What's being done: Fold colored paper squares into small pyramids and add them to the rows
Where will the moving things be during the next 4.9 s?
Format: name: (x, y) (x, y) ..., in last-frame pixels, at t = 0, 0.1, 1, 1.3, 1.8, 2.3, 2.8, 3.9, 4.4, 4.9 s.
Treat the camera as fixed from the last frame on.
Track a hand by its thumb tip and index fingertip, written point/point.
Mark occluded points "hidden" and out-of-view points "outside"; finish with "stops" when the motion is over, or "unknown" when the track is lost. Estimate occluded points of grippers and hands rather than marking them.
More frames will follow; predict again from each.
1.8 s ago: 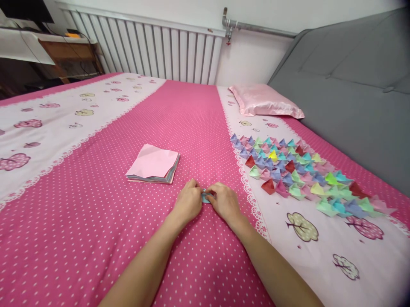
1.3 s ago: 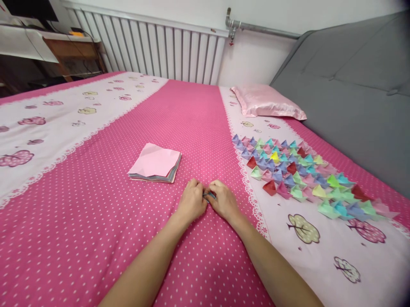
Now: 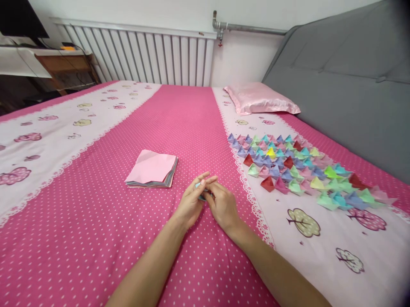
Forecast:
light blue paper pyramid: (201, 193) (201, 193) (189, 191) (189, 192) (192, 195) (193, 198) (195, 197) (333, 217) (321, 194) (330, 212)
left hand: (206, 181)/(210, 174) (206, 181)/(210, 174) (185, 171)/(194, 167) (185, 172)/(196, 168) (192, 175)/(200, 174) (197, 178)/(204, 177) (197, 178)/(205, 177) (207, 179)/(204, 176) (176, 255)/(175, 238) (172, 275)/(169, 254)
right hand: (205, 191)/(201, 189) (207, 191)/(200, 190) (196, 200)/(195, 190) (195, 202)/(194, 196) (202, 197)/(199, 191) (199, 197)/(195, 190) (199, 199)/(198, 194) (328, 216)/(332, 213) (315, 193)/(316, 187) (373, 244)/(384, 233)

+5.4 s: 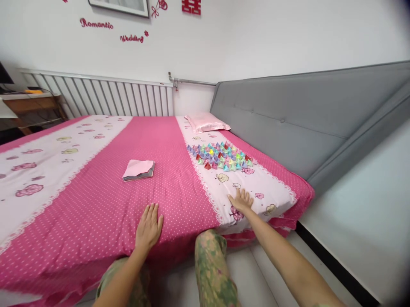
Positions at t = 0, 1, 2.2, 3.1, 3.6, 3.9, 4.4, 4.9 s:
pink paper square: (139, 167) (139, 167) (139, 167) (139, 167) (141, 170) (142, 170) (154, 165) (168, 189)
left hand: (163, 217)/(159, 205) (163, 225)/(159, 211) (164, 226)/(160, 211) (149, 181)/(145, 173) (150, 176)/(144, 171) (149, 174)/(150, 175) (157, 173)/(157, 169) (179, 198)/(179, 192)
right hand: (229, 194)/(239, 188) (229, 195)/(239, 190) (230, 196)/(239, 191) (210, 179)/(219, 169) (182, 175)/(187, 167) (186, 175)/(190, 169) (187, 174)/(190, 170) (179, 175)/(177, 169)

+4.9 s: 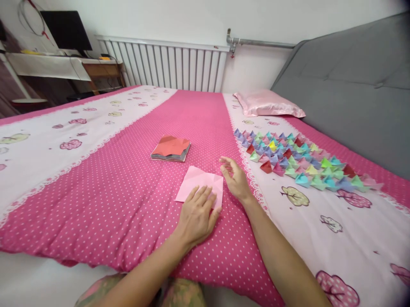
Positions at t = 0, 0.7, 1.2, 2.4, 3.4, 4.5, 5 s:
left hand: (217, 207)/(216, 195) (209, 204)/(203, 182) (214, 208)/(196, 184) (213, 214)/(194, 185) (195, 206)/(199, 199) (188, 189)/(183, 195) (190, 188)/(192, 182)
right hand: (222, 167)/(221, 157) (196, 191)/(193, 179) (201, 186)/(204, 173) (210, 178)/(210, 166) (219, 200)/(216, 194) (213, 191)/(227, 195) (217, 193)/(222, 186)

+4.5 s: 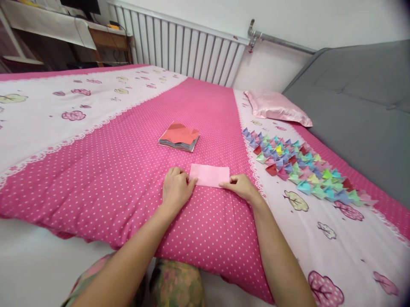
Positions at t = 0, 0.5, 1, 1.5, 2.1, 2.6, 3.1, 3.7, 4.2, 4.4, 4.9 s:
pink paper square: (209, 176) (211, 178) (210, 178) (208, 178) (209, 178) (209, 171) (207, 176) (213, 177) (215, 171) (214, 171) (217, 185)
left hand: (195, 178)/(189, 184) (198, 177)/(200, 172) (214, 197)/(210, 178) (217, 199)/(202, 176) (208, 190)/(193, 172) (192, 176)/(191, 178) (203, 175)/(208, 174) (208, 180)/(212, 179) (216, 186)/(214, 172) (215, 182)/(214, 177) (216, 191)/(217, 191)
right hand: (220, 184)/(232, 190) (222, 186)/(228, 180) (212, 189)/(207, 174) (211, 194)/(212, 174) (219, 193)/(215, 174) (227, 174)/(222, 171) (213, 192)/(205, 192) (217, 183)/(216, 179) (218, 178)/(215, 174) (215, 180)/(216, 180) (218, 180)/(219, 169)

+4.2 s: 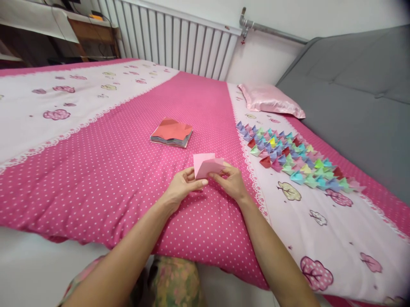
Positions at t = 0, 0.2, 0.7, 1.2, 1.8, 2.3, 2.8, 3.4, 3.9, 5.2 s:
pink paper square: (208, 166) (207, 167) (210, 181) (213, 184) (212, 186) (213, 182) (210, 178) (210, 177) (206, 170) (198, 173)
left hand: (209, 182)/(207, 168) (208, 177)/(207, 172) (209, 187)/(210, 186) (209, 179)/(207, 188) (207, 178)/(207, 182) (204, 175)/(206, 176) (201, 173)/(202, 174) (209, 182)/(201, 191) (202, 174)/(205, 184) (196, 174)/(200, 167)
right hand: (210, 173)/(208, 169) (208, 176)/(209, 175) (211, 175)/(212, 164) (212, 175)/(212, 174) (212, 174)/(208, 177) (217, 168)/(209, 170) (209, 179)/(207, 176) (209, 177)/(209, 175) (214, 171)/(211, 171) (211, 176)/(211, 175)

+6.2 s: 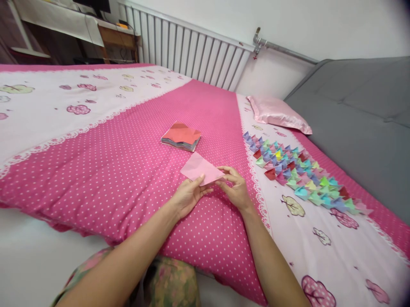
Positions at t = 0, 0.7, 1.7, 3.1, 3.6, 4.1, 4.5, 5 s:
pink paper square: (202, 169) (204, 171) (205, 167) (225, 191) (211, 176) stops
left hand: (207, 176)/(211, 171) (213, 182)/(214, 178) (208, 177)/(210, 180) (213, 184)/(217, 183) (208, 180)/(207, 173) (208, 182)/(210, 174) (215, 187)/(212, 176) (213, 184)/(193, 161)
right hand: (216, 181)/(214, 179) (215, 183)/(226, 174) (224, 173)/(222, 174) (222, 183)/(223, 180) (221, 181)/(219, 171) (218, 184)/(216, 180) (217, 181)/(219, 181) (217, 180)/(226, 173)

